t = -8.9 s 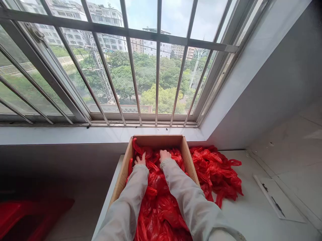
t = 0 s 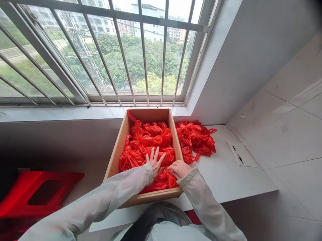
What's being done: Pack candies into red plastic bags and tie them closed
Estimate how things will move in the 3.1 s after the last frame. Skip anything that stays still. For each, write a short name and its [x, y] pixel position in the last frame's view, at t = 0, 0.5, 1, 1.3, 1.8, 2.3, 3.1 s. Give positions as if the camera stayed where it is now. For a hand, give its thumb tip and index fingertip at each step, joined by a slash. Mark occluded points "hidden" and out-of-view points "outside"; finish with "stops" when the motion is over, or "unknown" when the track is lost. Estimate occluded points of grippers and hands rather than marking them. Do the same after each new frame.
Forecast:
left hand: [160, 168]/[164, 154] [147, 165]/[149, 154] [144, 150]/[144, 144] [139, 152]/[138, 146] unknown
right hand: [173, 172]/[168, 171] [166, 173]/[163, 171] [163, 166]/[160, 162] [163, 165]/[161, 161] unknown

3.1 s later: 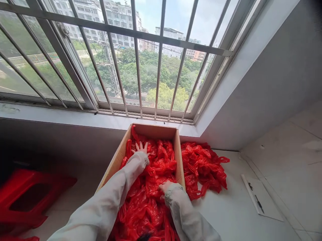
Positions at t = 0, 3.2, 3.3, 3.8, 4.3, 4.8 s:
cardboard box: [146, 186] [146, 175] [147, 173] [177, 153] hidden hidden
black and clear pen: [258, 202] [258, 202] [258, 202] [258, 202] [271, 201] [285, 200]
right hand: [163, 200]/[160, 192] outside/[169, 240] outside/[178, 239] [264, 189]/[268, 193] unknown

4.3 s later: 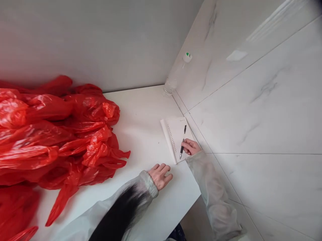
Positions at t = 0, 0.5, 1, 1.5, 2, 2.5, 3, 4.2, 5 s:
black and clear pen: [186, 150] [199, 151] [194, 152] [190, 154] [193, 157] [193, 156] [190, 154] [184, 149] [161, 144]
left hand: [166, 172]/[168, 176] [169, 164]/[177, 158] [166, 172]/[173, 164] [164, 171]/[169, 161] [165, 171]/[170, 161] [164, 172]/[170, 161] [163, 172]/[169, 161] [162, 172]/[168, 162] [159, 166]/[164, 165]

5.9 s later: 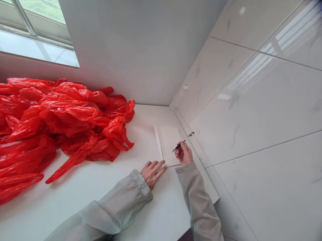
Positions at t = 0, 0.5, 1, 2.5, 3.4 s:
black and clear pen: [183, 142] [185, 155] [188, 158] [188, 156] [175, 147]
right hand: [179, 142]/[177, 147] [169, 152]/[171, 155] [172, 156]/[174, 160] [172, 155]/[174, 159] [166, 153]/[172, 158]

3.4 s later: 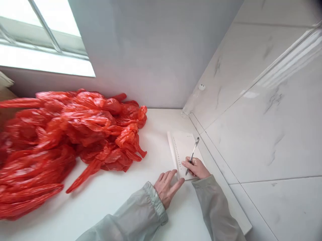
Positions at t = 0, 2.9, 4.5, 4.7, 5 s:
black and clear pen: [192, 156] [174, 151] hidden hidden hidden
pile of tied red plastic bags: [73, 141] [73, 141] [138, 144] stops
right hand: [182, 162]/[189, 168] [172, 155]/[168, 148] [154, 137]/[159, 127] [150, 138]/[159, 124] [112, 167]/[107, 150]

